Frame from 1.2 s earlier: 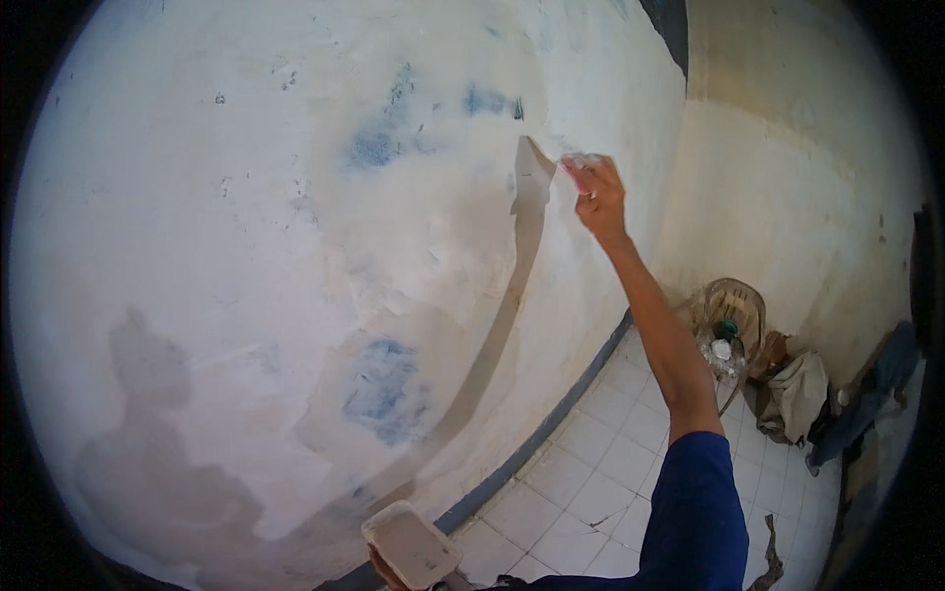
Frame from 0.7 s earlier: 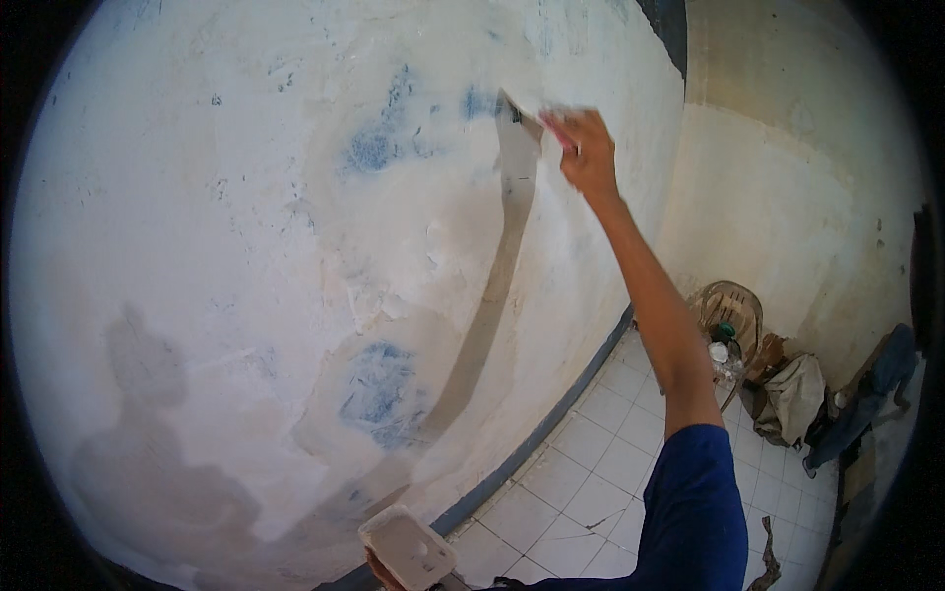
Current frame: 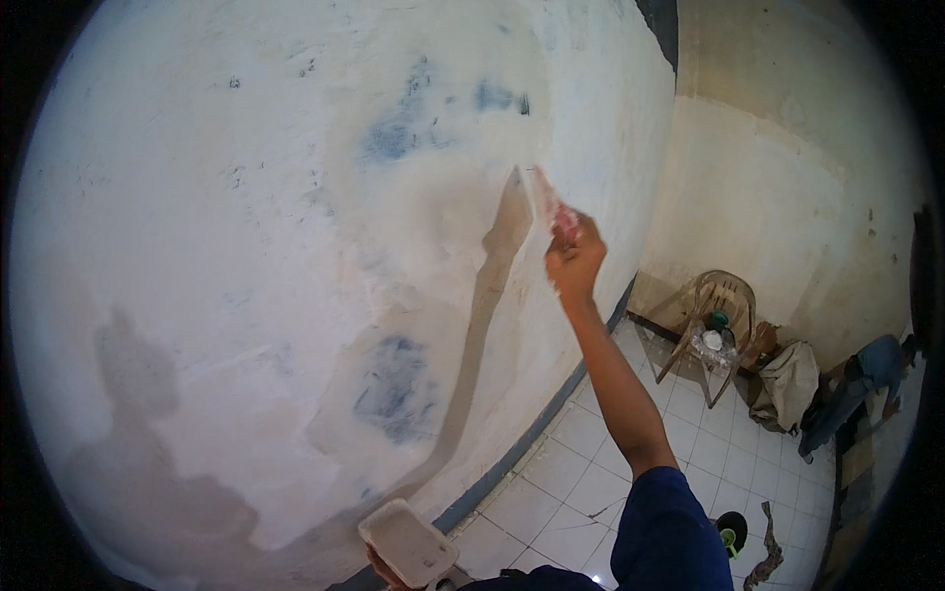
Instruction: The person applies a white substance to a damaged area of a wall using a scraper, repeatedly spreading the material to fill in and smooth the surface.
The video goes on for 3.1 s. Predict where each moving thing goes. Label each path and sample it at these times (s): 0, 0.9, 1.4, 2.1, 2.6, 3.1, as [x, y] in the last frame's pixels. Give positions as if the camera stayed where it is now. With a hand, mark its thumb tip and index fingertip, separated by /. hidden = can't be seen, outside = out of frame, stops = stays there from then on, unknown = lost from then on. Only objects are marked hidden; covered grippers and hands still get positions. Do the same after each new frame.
red-handled putty scraper: [552, 202] [550, 212] [564, 222] [573, 206] [566, 228] [561, 253]
right hand: [561, 219]/[561, 204] [562, 240]/[555, 213] [575, 248]/[569, 230] [571, 235]/[570, 206] [565, 247]/[562, 225] [558, 281]/[560, 254]

